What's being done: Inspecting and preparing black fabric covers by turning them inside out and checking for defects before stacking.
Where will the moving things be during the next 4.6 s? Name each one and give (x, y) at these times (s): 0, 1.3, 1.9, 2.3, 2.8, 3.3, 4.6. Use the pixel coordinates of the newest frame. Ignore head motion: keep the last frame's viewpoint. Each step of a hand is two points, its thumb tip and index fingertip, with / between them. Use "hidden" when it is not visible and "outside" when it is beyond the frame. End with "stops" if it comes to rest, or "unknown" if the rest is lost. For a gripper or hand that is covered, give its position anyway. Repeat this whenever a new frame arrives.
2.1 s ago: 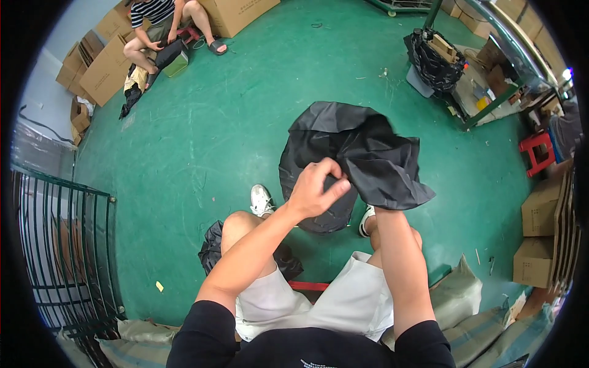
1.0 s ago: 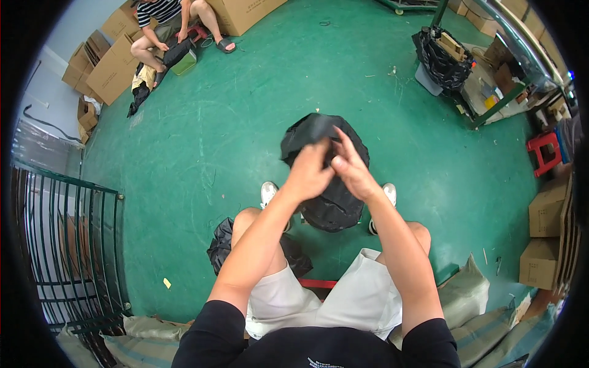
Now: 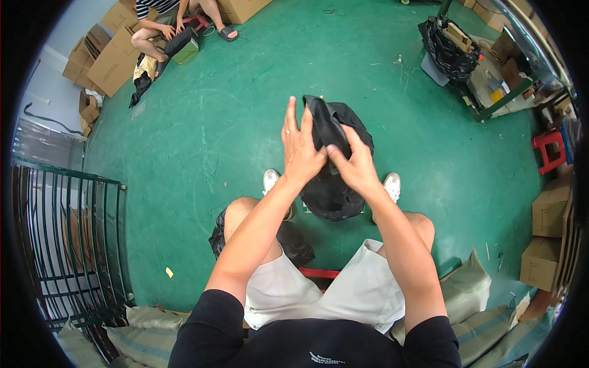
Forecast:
black fabric cover: (326, 129) (349, 145) (336, 155) (334, 160) (345, 148) (318, 136) (342, 131)
left hand: (324, 143)/(309, 103) (318, 128)/(328, 134) (284, 112)/(298, 121) (268, 118)/(299, 126) (283, 149)/(311, 125) (267, 109)/(286, 103) (308, 130)/(319, 121)
right hand: (328, 149)/(339, 127) (394, 138)/(391, 124) (381, 141)/(380, 139) (405, 132)/(387, 137) (428, 135)/(395, 113) (358, 140)/(361, 122) (392, 119)/(402, 103)

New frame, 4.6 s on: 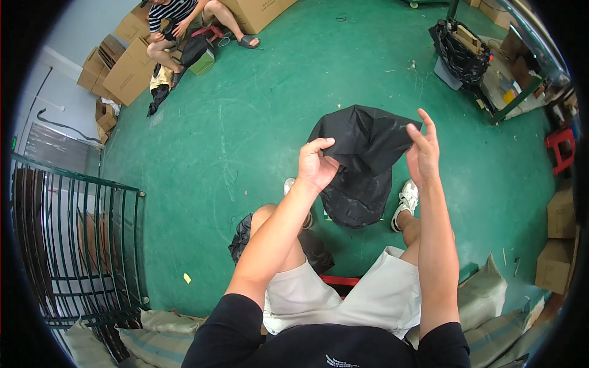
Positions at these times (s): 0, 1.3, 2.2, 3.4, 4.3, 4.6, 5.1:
black fabric cover: (361, 140) (352, 161) (353, 165) (348, 172) stops
left hand: (329, 139)/(339, 130) (328, 171)/(318, 175) (333, 196)/(321, 196) (245, 217)/(243, 218) (217, 158)/(223, 154) (141, 30)/(136, 44) (262, 237)/(260, 237)
right hand: (409, 127)/(418, 111) (378, 178)/(387, 175) (382, 198)/(393, 196) (355, 201)/(355, 182) (355, 193)/(354, 176) (357, 192)/(356, 174) (364, 195)/(364, 177)

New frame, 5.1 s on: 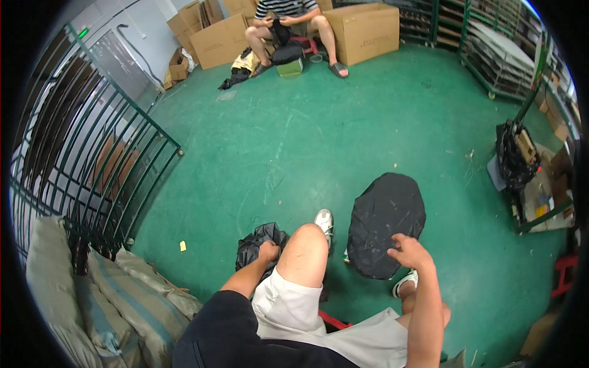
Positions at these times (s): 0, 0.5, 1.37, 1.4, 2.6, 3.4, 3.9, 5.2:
black fabric cover: hidden hidden hidden hidden (350, 172) (409, 198) (396, 197) (417, 209)
left hand: (277, 247)/(274, 247) (298, 272)/(280, 253) (300, 266)/(296, 266) (299, 265)/(296, 266) (337, 149)/(339, 152) (393, 175)/(394, 179) (376, 158)/(376, 160) (405, 220)/(411, 197)
right hand: (390, 251)/(396, 236) (381, 251)/(386, 239) (377, 259)/(383, 245) (377, 259)/(383, 245) (382, 234)/(387, 220) (421, 211)/(427, 203) (413, 213)/(414, 206) (439, 202)/(422, 197)

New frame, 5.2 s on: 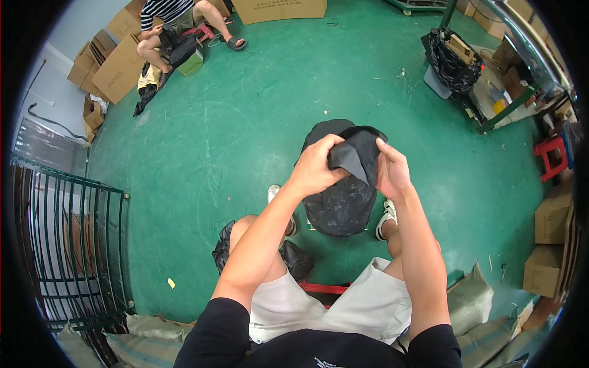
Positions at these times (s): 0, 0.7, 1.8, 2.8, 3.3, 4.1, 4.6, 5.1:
black fabric cover: (357, 155) (332, 176) (338, 164) (298, 151) (317, 176) (317, 172) (333, 165) (332, 167)
left hand: (348, 171)/(344, 144) (324, 138)/(342, 139) (314, 146)/(299, 151) (293, 138)/(297, 121) (317, 149)/(322, 139) (256, 127)/(293, 111) (285, 139)/(288, 109) (286, 129)/(289, 100)
right hand: (379, 137)/(357, 139) (346, 176)/(367, 120) (366, 142)/(376, 154) (335, 172)/(344, 160) (372, 146)/(372, 140) (379, 142)/(365, 136) (389, 143)/(372, 138) (392, 151)/(375, 137)

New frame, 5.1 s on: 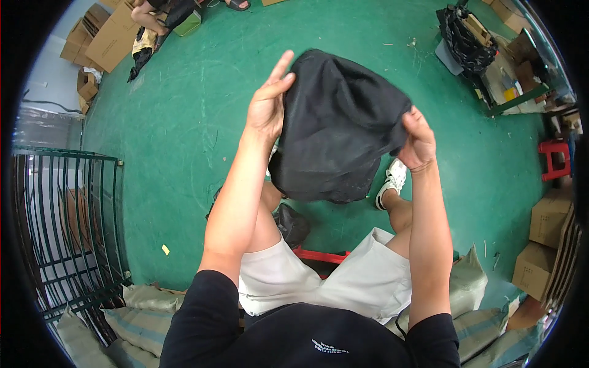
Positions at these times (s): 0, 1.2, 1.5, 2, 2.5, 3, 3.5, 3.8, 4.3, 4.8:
black fabric cover: (339, 124) (355, 98) (366, 105) (374, 131) (360, 129) (350, 125) (336, 123) (359, 117) (356, 113) (356, 106)
left hand: (289, 79)/(293, 50) (307, 86)/(307, 73) (327, 100)/(322, 86) (336, 109)/(336, 105) (359, 91)/(369, 93) (310, 92)/(333, 96) (288, 70)/(306, 70) (259, 76)/(323, 62) (287, 65)/(309, 65) (304, 93)/(321, 80)
right hand: (408, 114)/(389, 97) (396, 97)/(390, 94) (398, 98)/(384, 95) (415, 101)/(403, 101) (375, 77)/(370, 80) (400, 83)/(389, 83) (386, 131)/(371, 108) (424, 102)/(404, 88) (433, 97)/(415, 91) (450, 100)/(420, 75)

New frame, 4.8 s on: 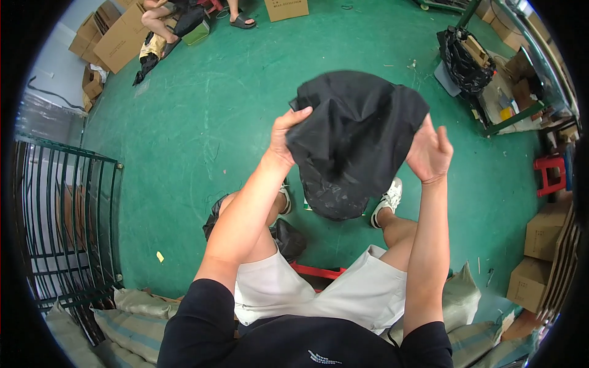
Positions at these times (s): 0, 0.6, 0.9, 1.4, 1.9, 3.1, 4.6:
black fabric cover: (357, 129) (353, 142) (354, 106) (343, 124) (358, 130) (339, 146) (342, 165)
left hand: (310, 114)/(325, 102) (303, 111)/(316, 108) (272, 97)/(294, 87) (274, 92)/(300, 84) (320, 106)/(326, 107) (308, 163)/(303, 158) (306, 187)/(307, 190)
right hand: (444, 123)/(418, 100) (406, 124)/(393, 122) (443, 121)/(430, 111) (396, 124)/(391, 120) (415, 123)/(405, 118) (371, 164)/(376, 167) (376, 197)/(375, 201)

